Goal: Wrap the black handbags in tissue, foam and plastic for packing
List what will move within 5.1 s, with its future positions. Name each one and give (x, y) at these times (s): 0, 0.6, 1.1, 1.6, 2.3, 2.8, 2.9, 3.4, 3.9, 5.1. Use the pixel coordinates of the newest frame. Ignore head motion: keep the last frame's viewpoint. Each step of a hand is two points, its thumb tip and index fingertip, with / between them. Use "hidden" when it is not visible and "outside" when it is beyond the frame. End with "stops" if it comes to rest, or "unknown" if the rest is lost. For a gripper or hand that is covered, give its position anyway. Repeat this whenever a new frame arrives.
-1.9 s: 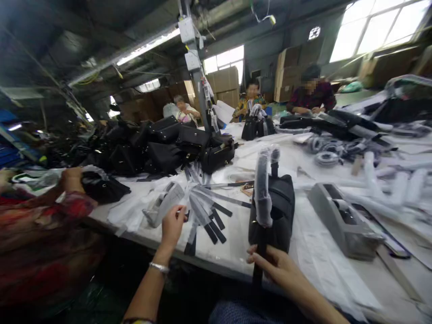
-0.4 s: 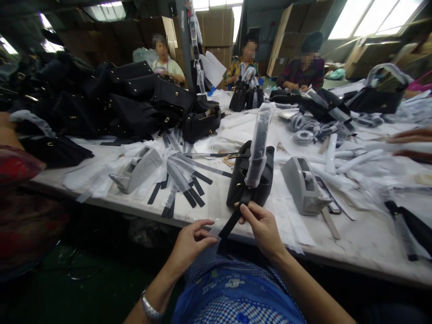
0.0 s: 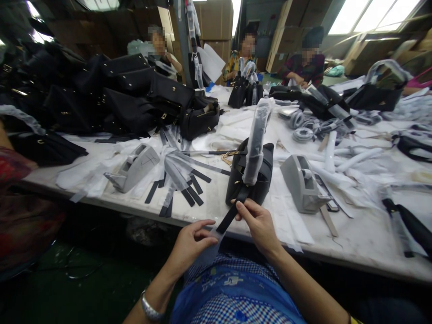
clear plastic wrap strip: (208, 248) (229, 215) (234, 206) (234, 203) (228, 220) (240, 206) (238, 205) (234, 204) (236, 203) (238, 207)
piece of clear tape: hidden hidden hidden hidden hidden hidden hidden hidden (329, 199) (242, 206)
left hand: (217, 239)/(215, 223) (239, 194)/(235, 190) (236, 202)/(236, 202) (232, 208)/(236, 199) (216, 210)/(217, 203) (239, 208)/(234, 206) (239, 210)/(233, 206) (239, 212)/(228, 204) (242, 213)/(229, 206) (237, 210)/(238, 216)
right hand: (238, 203)/(232, 204) (245, 198)/(241, 207) (240, 193)/(238, 204) (239, 187)/(245, 208) (240, 191)/(246, 211) (258, 198)/(257, 205) (289, 192)/(284, 191) (320, 184)/(314, 189) (339, 200)/(325, 202) (242, 207)/(237, 211)

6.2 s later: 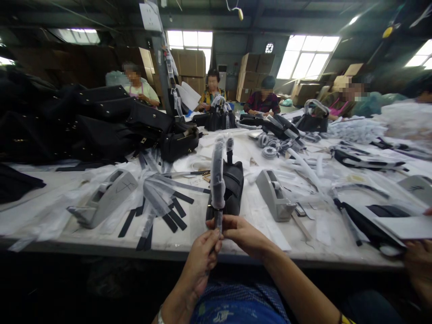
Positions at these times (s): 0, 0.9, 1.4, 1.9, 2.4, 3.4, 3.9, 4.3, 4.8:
black handbag with gold clasp: (226, 192) (229, 203) (239, 233) (228, 212) (225, 210) (224, 216) (224, 215) (222, 216) (220, 217)
clear plastic wrap strip: (219, 225) (225, 239) (329, 263) hidden hidden (269, 208) stops
left hand: (220, 229)/(222, 238) (228, 232)/(230, 241) (185, 221)/(176, 199) (189, 215)/(185, 205) (202, 226)/(198, 202) (213, 235)/(223, 212) (212, 238)/(225, 225) (218, 238)/(228, 224) (219, 244)/(230, 226)
right hand: (218, 238)/(210, 224) (241, 181)/(232, 174) (273, 58)/(263, 97) (228, 157)/(227, 159) (253, 220)/(251, 198) (246, 238)/(233, 208) (249, 235)/(233, 219) (212, 201)/(212, 198) (192, 198)/(198, 206)

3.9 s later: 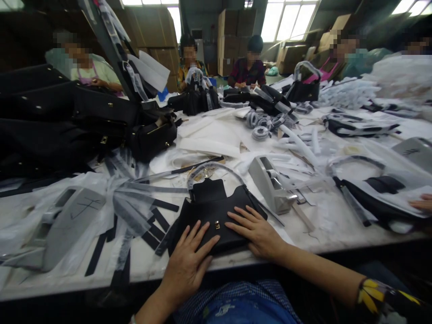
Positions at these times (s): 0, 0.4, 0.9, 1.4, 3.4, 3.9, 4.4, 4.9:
black handbag with gold clasp: (216, 221) (213, 226) (211, 227) (207, 221) (213, 216) (206, 229) (208, 224) (209, 224)
white tissue sheet: hidden hidden hidden hidden (232, 111) (202, 205) (207, 220) hidden
left hand: (205, 253)/(219, 236) (211, 252)/(221, 235) (214, 260)/(224, 238) (211, 254)/(224, 235) (207, 246)/(225, 235) (209, 252)/(222, 236) (213, 257)/(221, 238) (213, 255)/(217, 239)
right hand: (248, 240)/(227, 226) (198, 210)/(199, 204) (173, 210)/(184, 216) (214, 224)/(208, 203) (237, 136)/(230, 133) (215, 229)/(206, 219) (222, 244)/(207, 226) unknown

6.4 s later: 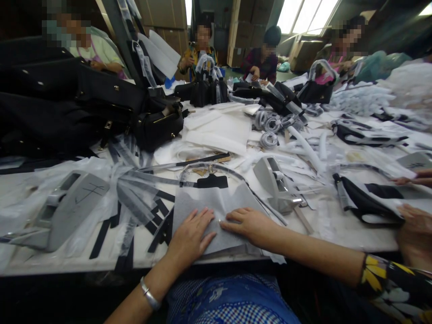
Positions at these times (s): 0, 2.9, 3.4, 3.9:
black handbag with gold clasp: (215, 216) (217, 197) (216, 194) (216, 201)
white tissue sheet: (216, 219) (224, 201) (225, 199) (222, 205)
right hand: (234, 231)/(219, 226) (230, 190)/(231, 192) (233, 191)/(231, 189) (226, 193)/(228, 196)

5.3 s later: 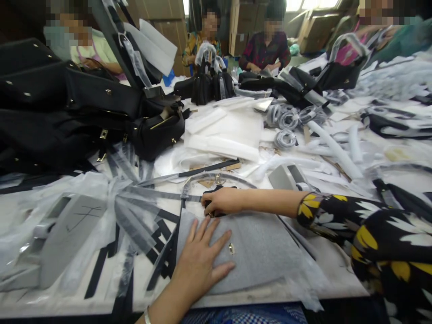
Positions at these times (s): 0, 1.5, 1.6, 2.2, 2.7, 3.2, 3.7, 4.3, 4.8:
black handbag with gold clasp: (226, 243) (228, 242) (229, 242) (228, 238) (227, 245) (230, 247) (232, 250) (232, 248) (230, 239)
white tissue sheet: (240, 252) (238, 251) (238, 250) (236, 247) (233, 259) (235, 260) (242, 280) (240, 268) (235, 259)
left hand: (229, 263)/(231, 233) (230, 265)/(231, 233) (230, 264)/(230, 232) (229, 263)/(232, 233) (231, 263)/(233, 235) (228, 264)/(227, 237) (226, 286)/(252, 287) (227, 284)/(233, 261) (225, 259)/(224, 237)
right hand: (215, 214)/(207, 215) (209, 214)/(211, 213) (206, 215)/(208, 215) (217, 182)/(221, 182) (239, 237)/(220, 233) (245, 249)/(229, 238) (241, 249)/(229, 249) (243, 253)/(230, 244) (235, 249)/(227, 222)

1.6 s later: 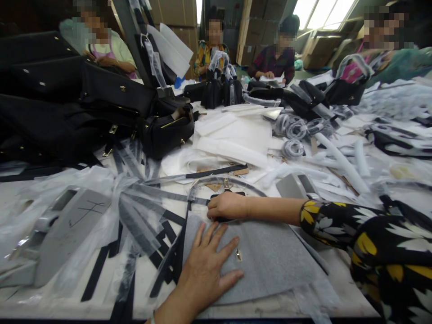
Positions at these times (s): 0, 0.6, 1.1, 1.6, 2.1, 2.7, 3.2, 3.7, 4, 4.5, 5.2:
black handbag with gold clasp: (236, 249) (236, 245) (236, 253) (239, 256) (242, 258) (242, 256) (239, 246) (241, 253) (237, 249) stops
white tissue sheet: (248, 259) (246, 256) (242, 268) (245, 269) (257, 292) (251, 278) (244, 268) (246, 275) (243, 272) (238, 269) (239, 265)
left hand: (238, 274)/(239, 239) (237, 272)/(241, 240) (239, 273)/(242, 242) (237, 273)/(236, 244) (236, 297)/(267, 300) (236, 295)/(243, 270) (233, 268)/(233, 244) (231, 275)/(240, 259) (232, 276)/(242, 264) (236, 284)/(245, 264) (235, 286)/(244, 266)
right hand: (212, 219)/(214, 219) (226, 186)/(229, 187) (249, 245)/(230, 239) (254, 258)/(239, 245) (249, 258)/(238, 258) (253, 262)/(239, 252) (243, 258)/(236, 228) (250, 264)/(239, 256) (246, 260)/(236, 251) (249, 255)/(237, 243) (237, 248)/(234, 250)

